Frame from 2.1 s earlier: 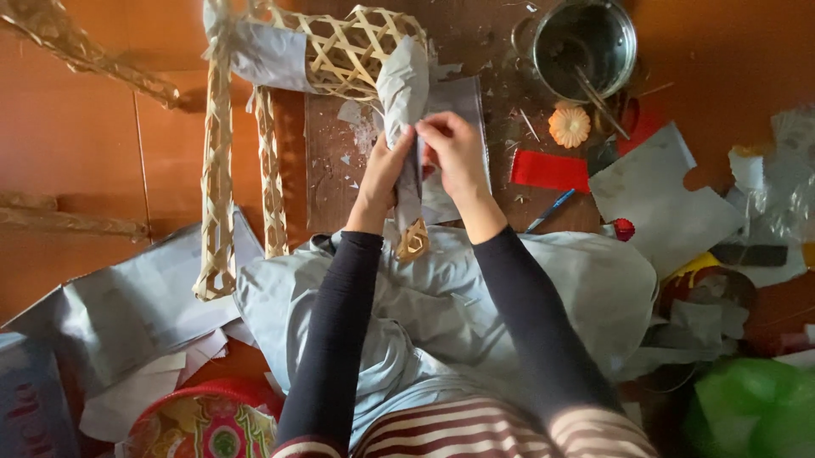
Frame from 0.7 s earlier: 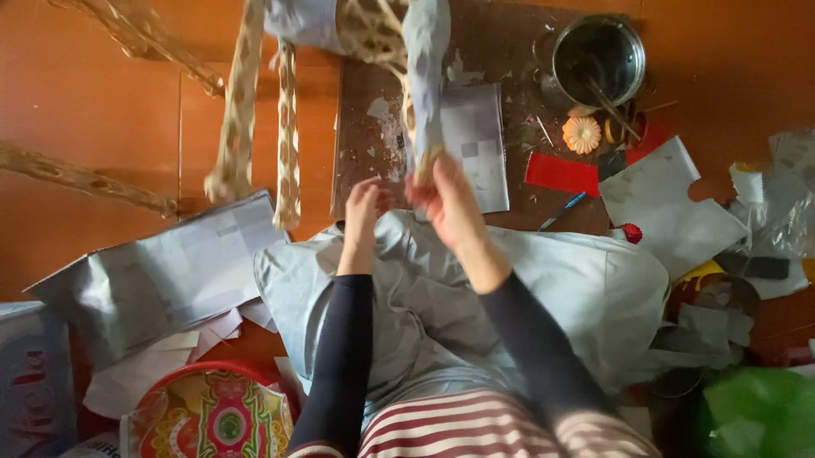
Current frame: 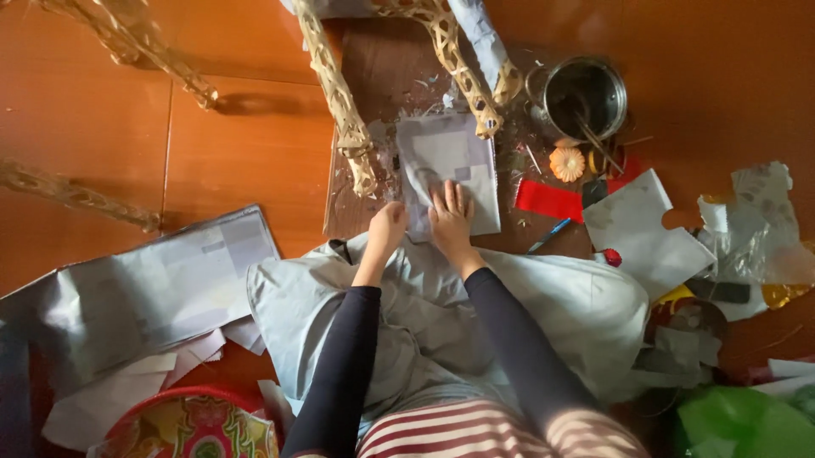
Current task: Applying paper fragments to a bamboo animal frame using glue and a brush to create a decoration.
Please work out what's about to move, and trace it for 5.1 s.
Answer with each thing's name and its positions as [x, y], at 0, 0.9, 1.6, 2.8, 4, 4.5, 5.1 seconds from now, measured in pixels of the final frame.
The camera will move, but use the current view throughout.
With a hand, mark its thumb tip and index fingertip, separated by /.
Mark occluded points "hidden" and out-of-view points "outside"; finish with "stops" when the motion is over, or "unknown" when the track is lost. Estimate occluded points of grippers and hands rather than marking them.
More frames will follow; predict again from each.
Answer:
wooden glue brush sticks: [599, 144] [621, 114] [579, 141] [415, 253] [456, 138] [548, 148] [585, 135]
grey patterned paper sheet: [446, 172] [443, 169] [437, 169] [411, 171] [420, 164] [431, 162] [447, 163]
left hand: [405, 210]/[404, 206] [405, 202]/[402, 205] [407, 205]/[406, 195] [397, 211]/[392, 209] [407, 223]/[401, 214] [413, 219]/[411, 204] [417, 196]/[426, 202]
right hand: [430, 209]/[434, 186] [581, 126]/[600, 113] [572, 183]/[562, 176] [453, 284]/[447, 266] [473, 182]/[472, 153] [547, 198]/[555, 180] [456, 216]/[444, 202]

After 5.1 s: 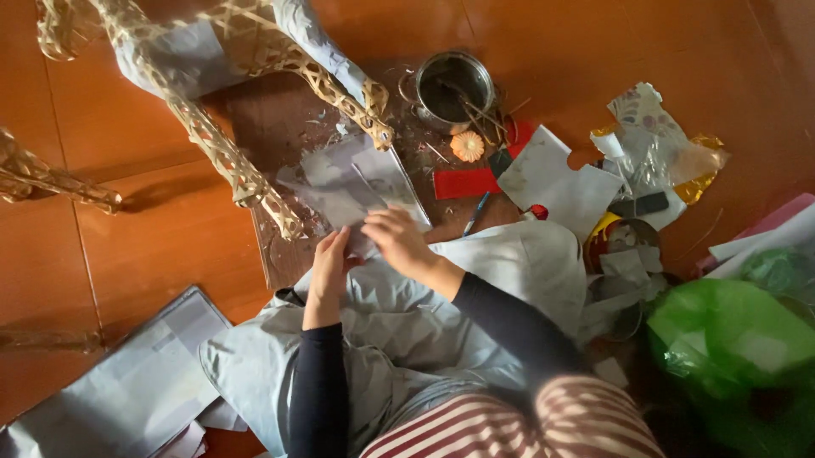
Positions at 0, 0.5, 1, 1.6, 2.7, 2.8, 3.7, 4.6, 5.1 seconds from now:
woven bamboo animal frame: [216, 51] [217, 92] [269, 129] [268, 139] [261, 140] [260, 140] [275, 137] [261, 137] [260, 140]
grey patterned paper sheet: [350, 191] [403, 247] [400, 244] [300, 215] [290, 233] [289, 233] [276, 216] [269, 205] [262, 203]
left hand: [344, 229]/[355, 231] [222, 126]/[236, 123] [380, 243]/[373, 220] [228, 209]/[192, 192] [225, 180]/[211, 154] [224, 180]/[207, 154] [247, 190]/[208, 182] [237, 201]/[223, 205] [282, 240]/[289, 229]
right hand: [383, 234]/[365, 226] [429, 263]/[407, 257] [326, 232]/[336, 236] [220, 160]/[242, 155] [257, 215]/[264, 205] [254, 215]/[259, 210] [320, 231]/[321, 235] [258, 217]/[253, 223] [283, 226]/[272, 217]

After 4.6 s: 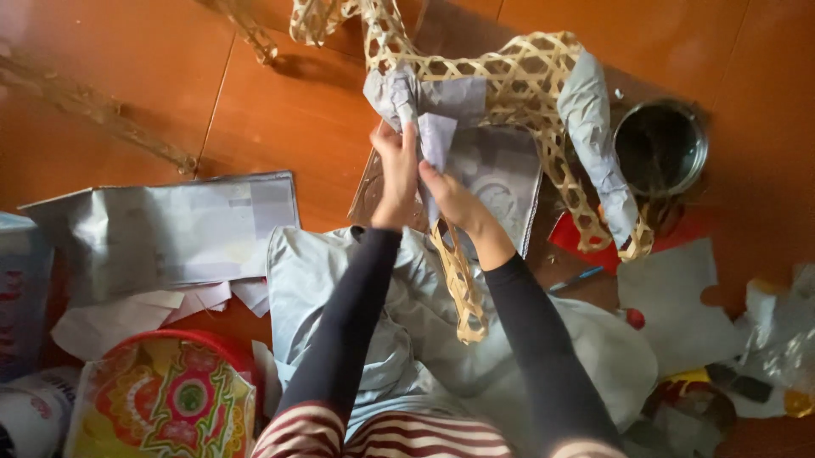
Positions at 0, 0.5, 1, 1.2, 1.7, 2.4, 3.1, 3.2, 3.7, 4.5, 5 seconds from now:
woven bamboo animal frame: [481, 89] [474, 90] [476, 94] [470, 96] [473, 93] [335, 48] [367, 66] [367, 64] [382, 65] stops
wooden glue brush sticks: hidden hidden hidden hidden hidden [645, 183] [645, 183] [645, 183] [645, 183] [692, 192] [639, 202]
grey patterned paper sheet: [427, 146] [418, 141] [416, 128] [411, 120] [420, 76] [443, 117] [465, 154] stops
grey patterned paper sheet: [494, 178] [494, 178] [494, 178] [494, 178] [494, 178] [494, 178] [509, 189] [509, 190] [509, 191] [554, 210] [552, 208]
left hand: [409, 127]/[391, 119] [417, 186]/[425, 179] [432, 137]/[435, 140] [418, 139]/[413, 132] [454, 226]/[436, 195] [416, 183]/[406, 149] [405, 164]/[394, 162] [395, 161]/[385, 163] [392, 152]/[381, 150] [474, 242]/[473, 205] [468, 223]/[469, 219]
right hand: [427, 161]/[411, 158] [432, 180]/[426, 161] [443, 191]/[434, 207] [454, 223]/[437, 234] [484, 201]/[470, 194] [406, 246]/[395, 233] [480, 242]/[483, 234] [478, 242]/[481, 234] [477, 241]/[479, 234] [690, 204]/[721, 198] [638, 240]/[623, 231]

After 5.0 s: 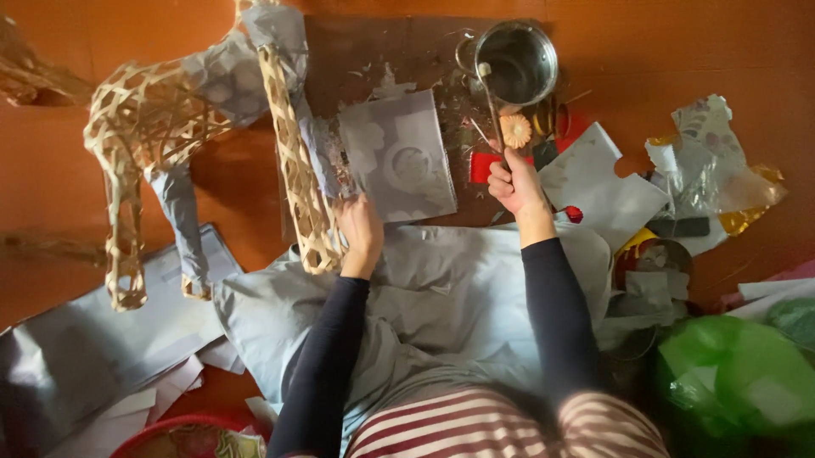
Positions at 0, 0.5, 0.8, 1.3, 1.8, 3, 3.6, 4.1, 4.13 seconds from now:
wooden glue brush sticks: [494, 117] [494, 111] [443, 179] [368, 154] [419, 232] [436, 116] [458, 107] [497, 101] [497, 98]
grey patterned paper sheet: [397, 155] [386, 164] [378, 154] [376, 155] [375, 150] [416, 133] [419, 118] [439, 111] [439, 108]
left hand: [367, 205]/[367, 200] [367, 199]/[363, 196] [370, 199]/[367, 199] [368, 204]/[378, 200] [356, 198]/[366, 197] [404, 242]/[394, 246] [430, 184]/[404, 174] [423, 183]/[405, 171] [423, 183]/[404, 170]
right hand: [506, 149]/[491, 147] [500, 152]/[491, 143] [473, 221]/[465, 200] [390, 190]/[383, 166] [442, 268]/[437, 250] [447, 149]/[447, 136] [470, 147]/[472, 130] [510, 112]/[532, 87] [514, 113]/[535, 88]

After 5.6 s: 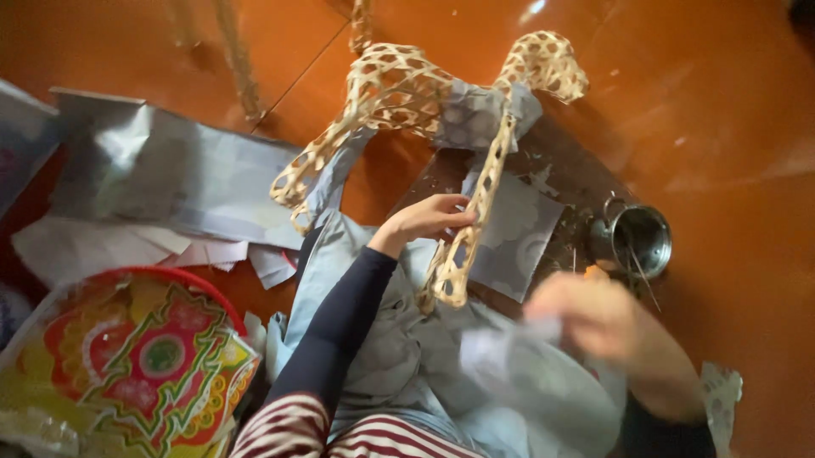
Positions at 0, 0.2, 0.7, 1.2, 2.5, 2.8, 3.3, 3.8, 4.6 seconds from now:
grey patterned paper sheet: [535, 375] [492, 287] [461, 172] [457, 176] [437, 180] [451, 188] [474, 173] [478, 179] [478, 139]
left hand: [472, 212]/[478, 208] [435, 164]/[454, 164] [397, 128]/[425, 130] [411, 145]/[414, 150] [512, 131]/[515, 112] [488, 138]/[489, 123] [504, 143]/[508, 112] [500, 144]/[502, 113] [445, 189]/[458, 202]
right hand: [559, 330]/[538, 318] [495, 182]/[504, 200] [532, 99]/[534, 123] [523, 96]/[523, 116] [498, 125]/[501, 122] [465, 181]/[479, 167] [476, 211]/[448, 190] [504, 214]/[480, 190] [443, 168]/[455, 155]

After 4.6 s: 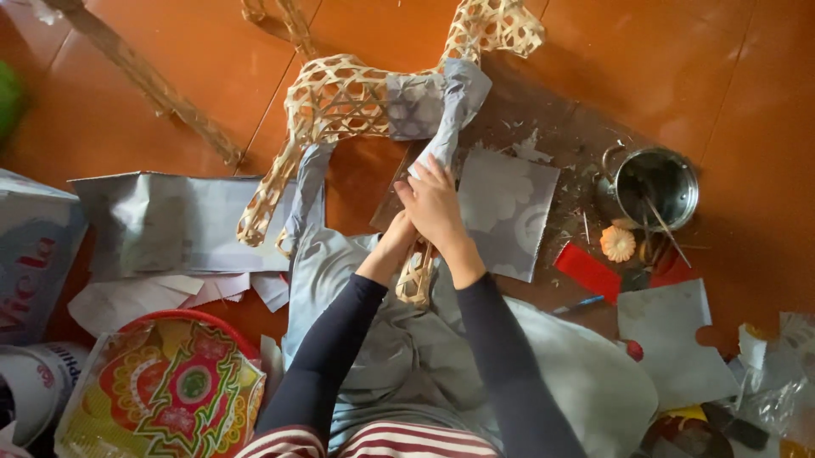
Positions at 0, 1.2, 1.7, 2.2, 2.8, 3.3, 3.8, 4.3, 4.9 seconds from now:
woven bamboo animal frame: [388, 104] [369, 121] [503, 62] [517, 58] stops
wooden glue brush sticks: [666, 230] [666, 230] [666, 230] [666, 230] [666, 230] [693, 226] [648, 218] [655, 216] [550, 268]
grey patterned paper sheet: [443, 140] [426, 157] [585, 81] [607, 95] stops
grey patterned paper sheet: [506, 212] [506, 212] [506, 212] [506, 212] [513, 200] [523, 218] [521, 215] [518, 213] [501, 205]
left hand: [417, 201]/[436, 211] [210, 253]/[232, 231] [424, 186]/[427, 164] [460, 236]/[466, 227] [474, 235]/[464, 221] [479, 247]/[480, 238] [475, 242]/[471, 234] [471, 240]/[467, 230] [467, 242]/[471, 230]
right hand: [402, 185]/[415, 167] [418, 302]/[385, 293] [624, 242]/[612, 224] [466, 247]/[488, 223] [491, 247]/[487, 242] [677, 234]/[704, 231] [635, 257]/[624, 253] [628, 257]/[624, 241] [555, 311]/[563, 289]

